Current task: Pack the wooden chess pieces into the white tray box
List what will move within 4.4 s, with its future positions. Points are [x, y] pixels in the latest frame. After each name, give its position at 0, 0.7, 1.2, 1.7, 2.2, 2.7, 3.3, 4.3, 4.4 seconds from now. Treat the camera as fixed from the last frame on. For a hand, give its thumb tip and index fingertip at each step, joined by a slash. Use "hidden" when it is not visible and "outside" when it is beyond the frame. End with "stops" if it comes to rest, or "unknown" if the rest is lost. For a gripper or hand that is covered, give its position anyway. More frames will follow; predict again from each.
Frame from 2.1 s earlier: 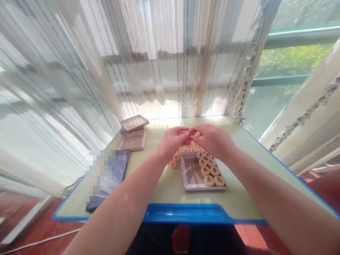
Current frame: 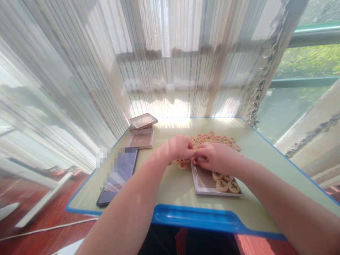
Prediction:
round wooden chess piece with red character: hidden hidden hidden hidden hidden [208, 140] [209, 137] [201, 144] [198, 148]
left hand: [193, 153]/[188, 158] [192, 150]/[189, 156] [182, 148]/[187, 152] [185, 142]/[189, 144] [191, 138]/[192, 139] [186, 141]/[191, 140] [186, 143]/[191, 142] [191, 133]/[196, 138] [191, 134]/[196, 138]
right hand: [199, 161]/[196, 162] [198, 160]/[195, 160] [196, 162]/[197, 162] [206, 137]/[204, 138] [204, 138]/[201, 139] [209, 139]/[207, 139] [209, 137]/[207, 135] [200, 147]/[199, 143] [199, 155]/[196, 149]

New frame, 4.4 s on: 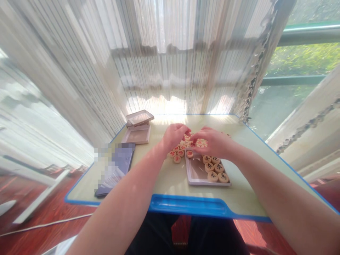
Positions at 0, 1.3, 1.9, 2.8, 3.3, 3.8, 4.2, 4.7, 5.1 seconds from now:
round wooden chess piece with red character: [193, 143] [190, 153] stops
round wooden chess piece with red character: hidden hidden hidden [207, 131] [201, 133] [194, 139] [192, 164] stops
left hand: [186, 130]/[191, 133] [187, 129]/[191, 133] [184, 134]/[186, 130] [179, 130]/[180, 133] [181, 130]/[183, 132] [169, 121]/[174, 121] [172, 123]/[175, 124] [174, 128]/[175, 130] [176, 128]/[176, 132]
right hand: [193, 149]/[191, 143] [192, 152]/[191, 148] [215, 134]/[209, 131] [207, 135]/[206, 130] [200, 135]/[198, 132] [193, 143]/[192, 139] [195, 172]/[193, 169] [193, 167]/[197, 167] [193, 168]/[195, 168]

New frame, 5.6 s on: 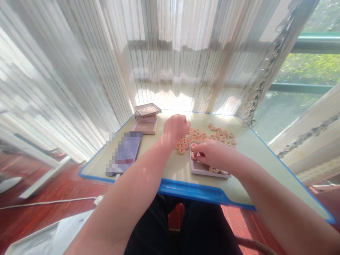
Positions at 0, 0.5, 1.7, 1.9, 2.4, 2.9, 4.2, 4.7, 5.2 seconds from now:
left hand: [184, 122]/[184, 126] [185, 124]/[185, 127] [180, 127]/[184, 128] [178, 131]/[181, 129] [171, 132]/[174, 132] [177, 132]/[178, 131] [175, 132]/[180, 129] [176, 129]/[179, 128] [175, 127]/[180, 127]
right hand: [197, 156]/[197, 158] [196, 153]/[197, 156] [208, 134]/[205, 133] [212, 128]/[209, 126] [218, 133]/[214, 130] unknown

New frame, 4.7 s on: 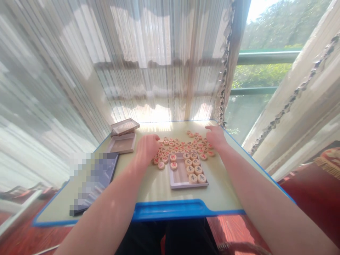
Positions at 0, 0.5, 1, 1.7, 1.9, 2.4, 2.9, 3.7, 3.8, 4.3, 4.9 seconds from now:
round wooden chess piece with red character: hidden hidden hidden hidden hidden [211, 137] [189, 136] [175, 149] [173, 154] [174, 162] [175, 163]
left hand: [154, 142]/[159, 140] [153, 141]/[159, 139] [155, 143]/[160, 140] [159, 143]/[162, 142] [160, 143]/[162, 142] [158, 144]/[162, 143] [161, 140]/[167, 137] [161, 140]/[166, 139] [162, 141]/[166, 139] [163, 141]/[168, 142] [164, 141]/[168, 143]
right hand: [210, 133]/[207, 126] [205, 137]/[205, 132] [199, 135]/[199, 134] [204, 138]/[201, 136] [204, 136]/[200, 133] [211, 137]/[209, 134] [189, 139]/[187, 132] [176, 157]/[171, 150] [175, 161]/[169, 154] [174, 167]/[173, 167] [174, 167]/[172, 166]

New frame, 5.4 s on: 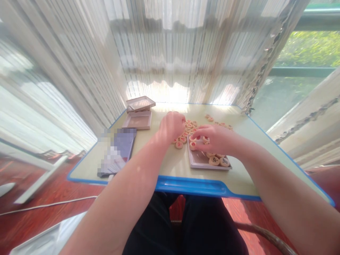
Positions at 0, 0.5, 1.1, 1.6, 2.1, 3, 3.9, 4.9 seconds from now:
round wooden chess piece with red character: hidden hidden hidden hidden hidden hidden [193, 120] [195, 146]
left hand: [183, 122]/[186, 124] [167, 123]/[169, 121] [170, 133]/[169, 131] [168, 132]/[172, 132] [166, 123]/[174, 120] [193, 126]/[188, 125] [194, 119]/[190, 120] [190, 110]/[189, 122]
right hand: [195, 145]/[193, 142] [200, 123]/[199, 118] [203, 119]/[201, 116] [207, 117]/[203, 118] [221, 125]/[219, 124] [217, 126]/[214, 127] [200, 125]/[197, 119] [200, 149]/[198, 147]

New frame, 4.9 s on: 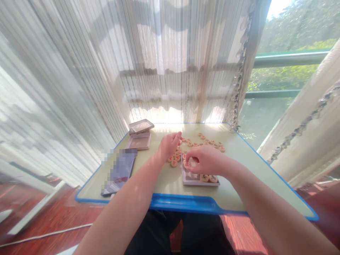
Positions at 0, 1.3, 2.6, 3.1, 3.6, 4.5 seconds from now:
round wooden chess piece with red character: [186, 164] [188, 170] stops
left hand: [181, 132]/[182, 141] [188, 138]/[183, 148] [189, 136]/[184, 147] [189, 136]/[183, 148] [187, 137]/[180, 148] [178, 144]/[180, 146]
right hand: [190, 167]/[189, 164] [188, 173]/[188, 175] [187, 171]/[190, 174] [187, 172]/[189, 174] [187, 168]/[189, 167] [218, 143]/[218, 146]

